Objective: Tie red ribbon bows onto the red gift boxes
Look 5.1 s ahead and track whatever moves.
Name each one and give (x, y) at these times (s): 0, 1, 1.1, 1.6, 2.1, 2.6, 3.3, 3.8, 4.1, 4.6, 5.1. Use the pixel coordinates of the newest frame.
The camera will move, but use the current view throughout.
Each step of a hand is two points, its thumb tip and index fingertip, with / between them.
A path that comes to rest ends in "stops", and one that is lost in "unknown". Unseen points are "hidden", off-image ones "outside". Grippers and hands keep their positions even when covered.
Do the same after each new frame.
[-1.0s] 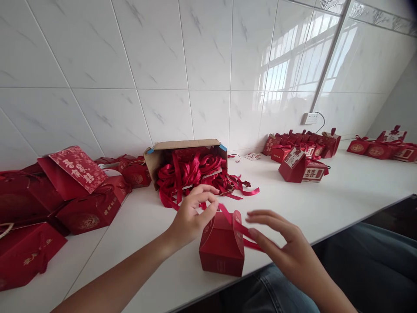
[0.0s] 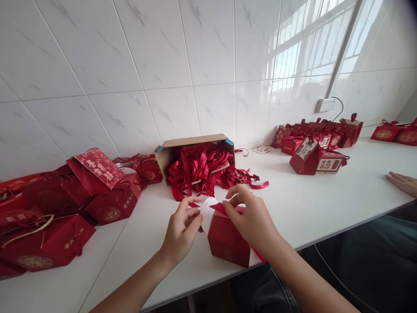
red satin ribbon: (225, 207) (221, 208) (222, 210) (228, 209) (231, 208) (231, 213) (232, 185) (223, 189) (222, 187) (231, 215) (230, 215)
left hand: (203, 213)/(202, 203) (188, 211)/(181, 218) (177, 216)/(171, 221) (209, 228)/(210, 246) (191, 185)/(198, 189) (200, 169)/(209, 178) (225, 193)/(231, 170) (214, 166)/(228, 184) (229, 170)/(236, 180) (188, 198)/(185, 206) (219, 216)/(213, 205)
right hand: (226, 201)/(227, 201) (241, 206)/(242, 211) (252, 232)/(259, 247) (261, 235)/(252, 224) (288, 189)/(279, 179) (263, 173)/(258, 173) (231, 165)/(226, 174) (233, 182)/(231, 195) (235, 194)/(227, 203) (292, 226)/(285, 245) (253, 219)/(254, 212)

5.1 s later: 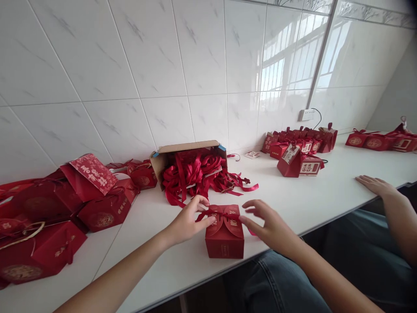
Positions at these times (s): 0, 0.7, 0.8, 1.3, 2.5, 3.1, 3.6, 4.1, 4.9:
red and white gift box with cartoon couple: hidden hidden hidden hidden (93, 228) (93, 228) (93, 228) (161, 215) (226, 227)
left hand: (213, 215)/(208, 206) (205, 218)/(202, 226) (202, 229)/(199, 235) (220, 216)/(226, 210) (197, 213)/(202, 216) (185, 221)/(189, 197) unknown
right hand: (244, 216)/(244, 210) (247, 221)/(256, 230) (248, 221)/(256, 234) (225, 211)/(225, 218) (244, 221)/(245, 223) (244, 249)/(236, 198) (289, 204)/(300, 197) (267, 202)/(272, 189) (232, 214)/(232, 218)

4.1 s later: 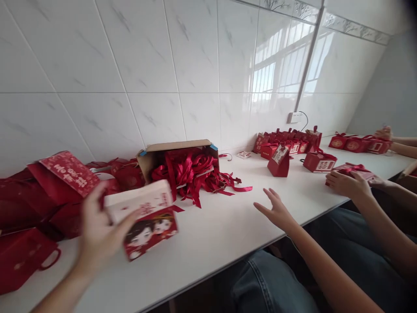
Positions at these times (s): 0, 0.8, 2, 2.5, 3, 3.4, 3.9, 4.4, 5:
red and white gift box with cartoon couple: (143, 220) (213, 230) (246, 207) (251, 209) (240, 198) (239, 202) (244, 216) stops
short red ribbon bow: hidden hidden (232, 173) (227, 171) (237, 224) (239, 236) (240, 224) (239, 219) (236, 217)
left hand: (153, 206)/(130, 184) (200, 192)/(202, 192) (243, 181)/(242, 176) (234, 171)/(235, 171) (235, 223)/(248, 226) (239, 230)/(247, 239) (235, 222)/(248, 224) (234, 216)/(245, 219) (236, 216)/(236, 215)
right hand: (257, 202)/(262, 189) (221, 215)/(221, 220) (245, 203)/(244, 210) (252, 203)/(251, 209) (249, 216)/(245, 211) (247, 223)/(245, 216) (249, 214)/(246, 211) (249, 217)/(244, 211) (246, 222)/(243, 212)

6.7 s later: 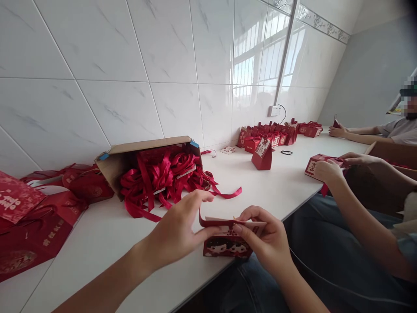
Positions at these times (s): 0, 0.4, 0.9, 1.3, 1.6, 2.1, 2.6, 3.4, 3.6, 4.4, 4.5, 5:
red and white gift box with cartoon couple: (227, 239) (227, 235) (226, 231) (232, 224) (230, 223) (229, 220) (234, 210) (233, 212) (233, 212) (236, 211) (235, 211) (229, 217)
short red ribbon bow: (210, 222) (205, 211) (200, 228) (208, 237) (209, 235) (212, 244) (213, 246) (214, 244) (213, 233) (214, 240) (215, 239) (214, 236)
left hand: (220, 228)/(216, 209) (186, 203)/(186, 205) (199, 214)/(213, 204) (219, 230)/(235, 224) (221, 225)/(233, 226) (218, 236)/(236, 234) (214, 239)/(238, 237) (215, 239)/(239, 234) (225, 256)/(235, 221) (223, 229)/(232, 231) (222, 228)/(230, 231) (229, 238)/(231, 233)
right hand: (234, 226)/(240, 225) (234, 226)/(239, 226) (230, 238)/(232, 240) (232, 235)/(233, 239) (232, 234)/(233, 240) (234, 233)/(234, 237) (240, 232)/(233, 237) (236, 231)/(232, 234) (237, 230)/(229, 235) (238, 235)/(226, 241) (239, 233)/(227, 239) (235, 230)/(227, 234)

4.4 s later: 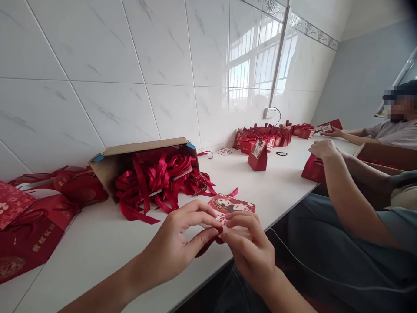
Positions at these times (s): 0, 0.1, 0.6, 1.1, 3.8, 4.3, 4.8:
red and white gift box with cartoon couple: (231, 211) (231, 212) (223, 218) (226, 221) (234, 150) stops
short red ribbon bow: (210, 240) (210, 239) (210, 236) (227, 195) hidden hidden hidden
red gift box with cord handle: hidden hidden hidden hidden hidden (134, 268) (192, 237)
red satin ribbon: (229, 194) (229, 194) (229, 194) hidden (215, 202) (236, 175) (291, 238)
left hand: (218, 229)/(227, 231) (217, 228)/(225, 231) (224, 238)/(226, 233) (217, 218)/(204, 188) unknown
right hand: (233, 235)/(221, 241) (234, 233)/(222, 239) (230, 230)/(223, 233) (232, 216)/(240, 194) (227, 204)/(222, 206) (261, 166)/(264, 166) (307, 148)/(316, 143)

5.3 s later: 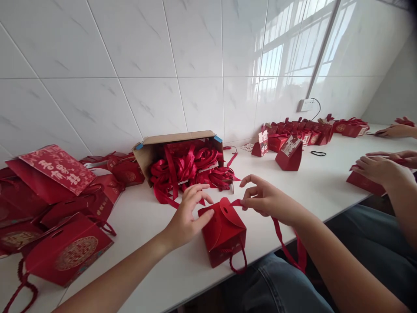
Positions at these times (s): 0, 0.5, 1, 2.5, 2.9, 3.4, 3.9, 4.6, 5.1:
red gift box with cord handle: (222, 232) (222, 235) (222, 236) (218, 237) (218, 236) (219, 237) (213, 227) (205, 237) (190, 255)
red satin ribbon: (281, 239) (262, 237) (259, 240) (255, 248) (257, 247) (260, 248) (212, 199) (187, 205) (168, 212)
left hand: (213, 211)/(212, 209) (215, 216)/(221, 215) (218, 215)/(219, 220) (199, 213)/(203, 211) (202, 212)/(205, 210) (208, 216)/(201, 224) (153, 155)/(156, 158) (132, 136)/(131, 138) (111, 122)/(114, 131)
right hand: (240, 203)/(241, 192) (227, 212)/(223, 197) (228, 212)/(220, 200) (214, 211)/(217, 220) (213, 213)/(213, 222) (211, 212)/(208, 215) (246, 212)/(248, 244) (224, 177)/(221, 186) (227, 157)/(225, 160)

